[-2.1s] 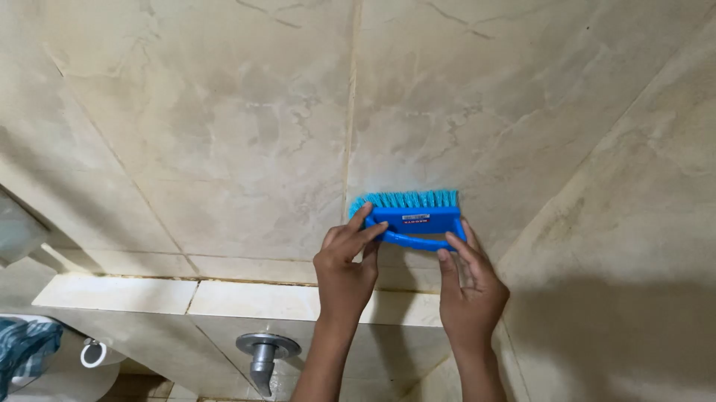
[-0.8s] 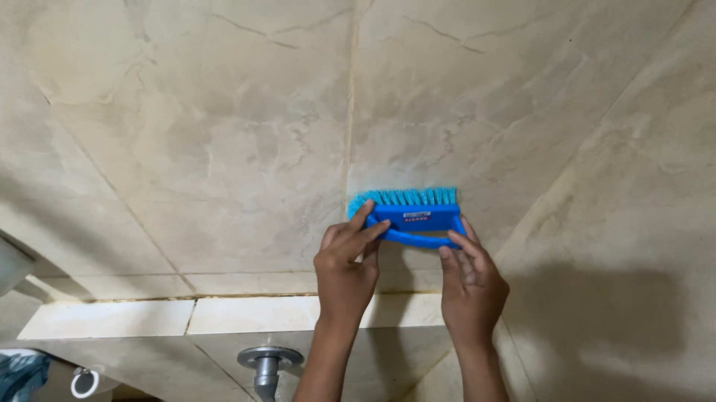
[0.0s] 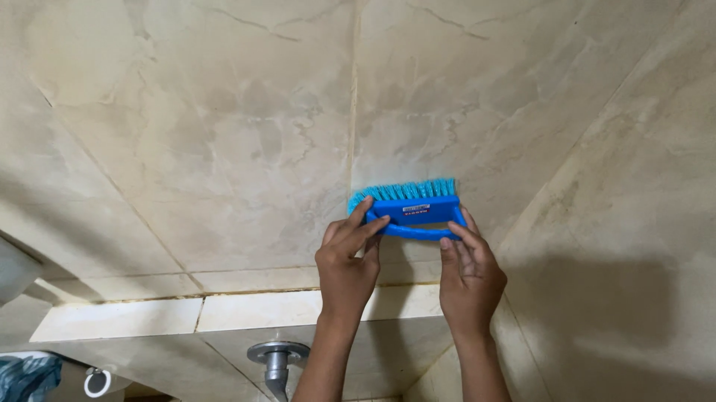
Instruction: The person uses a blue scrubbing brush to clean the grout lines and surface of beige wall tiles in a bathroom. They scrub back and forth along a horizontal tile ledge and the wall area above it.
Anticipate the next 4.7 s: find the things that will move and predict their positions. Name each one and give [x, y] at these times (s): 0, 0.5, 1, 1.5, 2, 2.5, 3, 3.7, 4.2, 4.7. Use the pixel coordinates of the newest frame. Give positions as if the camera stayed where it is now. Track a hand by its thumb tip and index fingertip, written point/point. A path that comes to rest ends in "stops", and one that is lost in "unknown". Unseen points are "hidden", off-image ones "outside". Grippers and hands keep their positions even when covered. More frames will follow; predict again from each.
blue scrubbing brush: [408, 210] [414, 208] [413, 214] [428, 236] [395, 258] [294, 259] [210, 255] [205, 255] [242, 256] [228, 252]
left hand: [378, 236]/[386, 215] [380, 234]/[392, 212] [382, 240]/[392, 219] [396, 261]/[410, 238] [362, 294]/[374, 266] [261, 294]/[266, 266] [170, 285]/[166, 259] [175, 290]/[168, 261] [212, 285]/[212, 267] [207, 279]/[195, 259]
right hand: [445, 241]/[451, 224] [450, 240]/[455, 222] [445, 246]/[454, 226] [454, 265]/[462, 251] [427, 295]/[437, 269] [333, 287]/[339, 264] [247, 294]/[260, 273] [240, 295]/[246, 278] [276, 293]/[287, 277] [257, 287]/[273, 269]

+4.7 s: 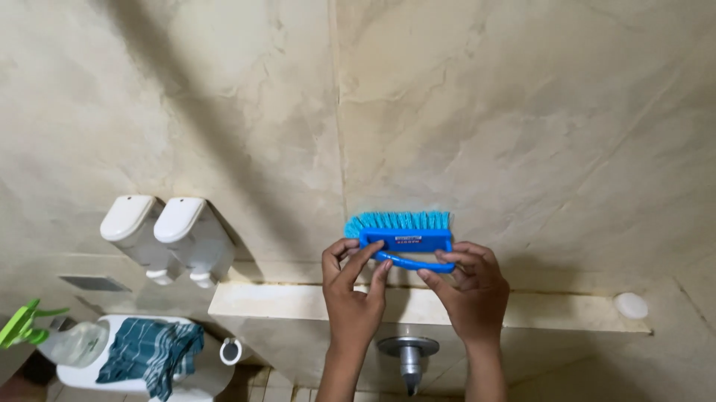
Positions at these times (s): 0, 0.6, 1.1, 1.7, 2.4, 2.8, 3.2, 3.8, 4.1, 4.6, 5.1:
blue scrubbing brush: [403, 238] [396, 245] [392, 250] [396, 253] [406, 254] [409, 251] [420, 249] [437, 256] [449, 253] [471, 258] [483, 256]
left hand: [389, 263]/[380, 244] [381, 270]/[375, 254] [377, 275]/[370, 260] [381, 278]/[377, 263] [388, 279]/[388, 264] [395, 277]/[391, 262] [404, 276]/[401, 261] [423, 280]/[420, 267] [436, 278]/[432, 264] [459, 284]/[457, 269] [471, 281]/[469, 265]
right hand: [426, 274]/[443, 258] [417, 277]/[436, 262] [412, 284]/[433, 263] [417, 282]/[439, 262] [427, 284]/[448, 263] [430, 280]/[454, 259] [439, 280]/[464, 260] [455, 287]/[480, 262] [466, 286]/[492, 262] [488, 289]/[513, 266] [501, 286]/[524, 267]

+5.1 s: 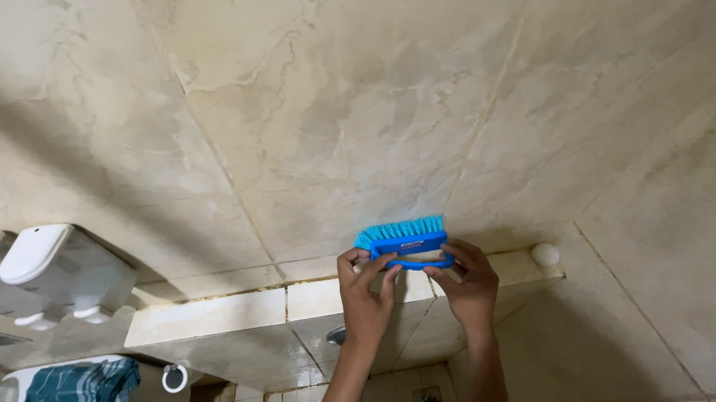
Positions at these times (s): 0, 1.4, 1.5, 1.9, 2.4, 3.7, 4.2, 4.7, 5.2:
blue scrubbing brush: [406, 242] [320, 241] [318, 231] [308, 229] [313, 214] [348, 218] [361, 211] [378, 210] [391, 209]
left hand: [396, 271]/[391, 255] [305, 274]/[295, 257] [303, 263]/[291, 249] [294, 260]/[281, 245] [286, 250]/[283, 229] [324, 256]/[324, 240] [332, 251]/[339, 229] [339, 251]/[354, 228] [361, 245]/[370, 227]
right hand: [429, 268]/[446, 245] [349, 266]/[366, 250] [347, 257]/[365, 243] [352, 256]/[362, 231] [357, 241]/[372, 217] [394, 248]/[400, 227] [409, 243]/[415, 221] [424, 241]/[436, 217] [436, 240]/[444, 219]

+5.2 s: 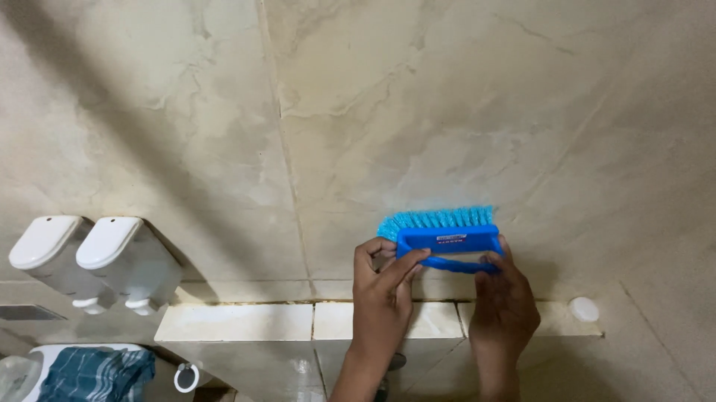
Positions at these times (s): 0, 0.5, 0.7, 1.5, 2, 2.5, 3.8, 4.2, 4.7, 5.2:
left hand: [410, 268]/[425, 252] [414, 270]/[427, 253] [410, 278]/[426, 259] [411, 275]/[424, 258] [421, 274]/[438, 255] [424, 271]/[441, 252] [420, 269]/[434, 251] [420, 270]/[434, 252] [417, 275]/[431, 254] [421, 270]/[432, 249]

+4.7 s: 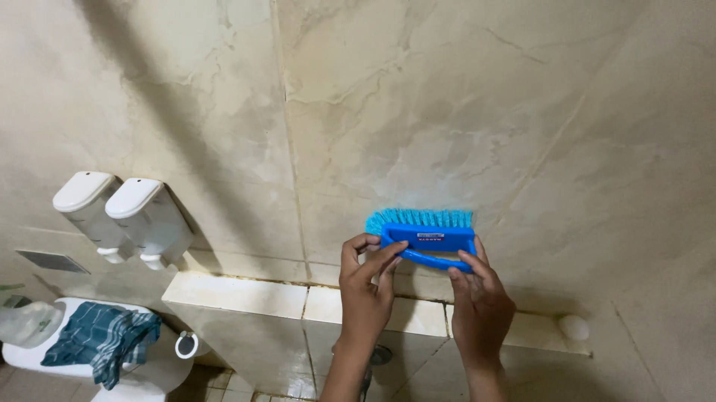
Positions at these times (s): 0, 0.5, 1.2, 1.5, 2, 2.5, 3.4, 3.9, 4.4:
blue scrubbing brush: [424, 237] [425, 232] [422, 233] [407, 228] [383, 223] [374, 215] [336, 211] [303, 278] [283, 284]
left hand: [392, 263]/[404, 243] [396, 258]/[405, 238] [395, 257]/[400, 237] [381, 252]/[386, 233] [355, 248]/[359, 227] [342, 241]/[351, 219] [306, 235]/[308, 215] [273, 290]/[282, 274] [264, 289]/[265, 267]
right hand: [454, 268]/[462, 255] [454, 264]/[463, 248] [452, 264]/[459, 245] [437, 259]/[448, 241] [415, 254]/[428, 241] [403, 249]/[416, 234] [365, 246]/[378, 233] [319, 310]/[336, 288] [305, 296]/[315, 269]

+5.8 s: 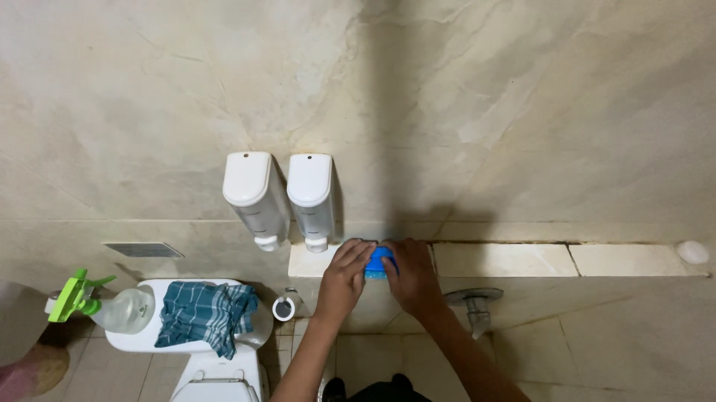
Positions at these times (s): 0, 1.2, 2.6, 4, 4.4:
blue scrubbing brush: [378, 261] [372, 257] [353, 254] [334, 254] [336, 253]
left hand: [360, 267]/[374, 245] [352, 264]/[358, 247] [337, 257]/[343, 241] [319, 256]/[319, 245] [320, 256]/[321, 243]
right hand: [383, 262]/[385, 244] [370, 249]/[375, 243] [361, 239]/[365, 240] [341, 238]/[345, 237] [343, 236]/[345, 236]

